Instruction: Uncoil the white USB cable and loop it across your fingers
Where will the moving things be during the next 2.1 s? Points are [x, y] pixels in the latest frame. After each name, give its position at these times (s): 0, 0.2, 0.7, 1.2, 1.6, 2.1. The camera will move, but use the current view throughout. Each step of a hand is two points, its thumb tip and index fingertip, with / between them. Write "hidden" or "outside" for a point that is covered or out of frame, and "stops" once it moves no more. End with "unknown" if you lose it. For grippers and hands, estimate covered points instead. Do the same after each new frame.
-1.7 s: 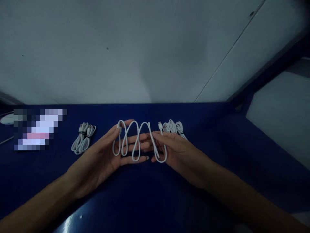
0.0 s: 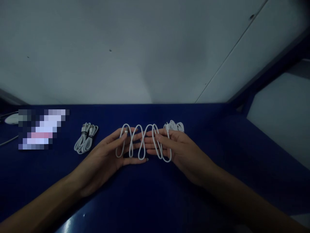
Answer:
right hand: [152, 131]/[145, 134] [154, 128]/[148, 134] [156, 128]/[147, 131] [160, 124]/[146, 132] [159, 125]/[144, 133] [157, 129]/[142, 131]

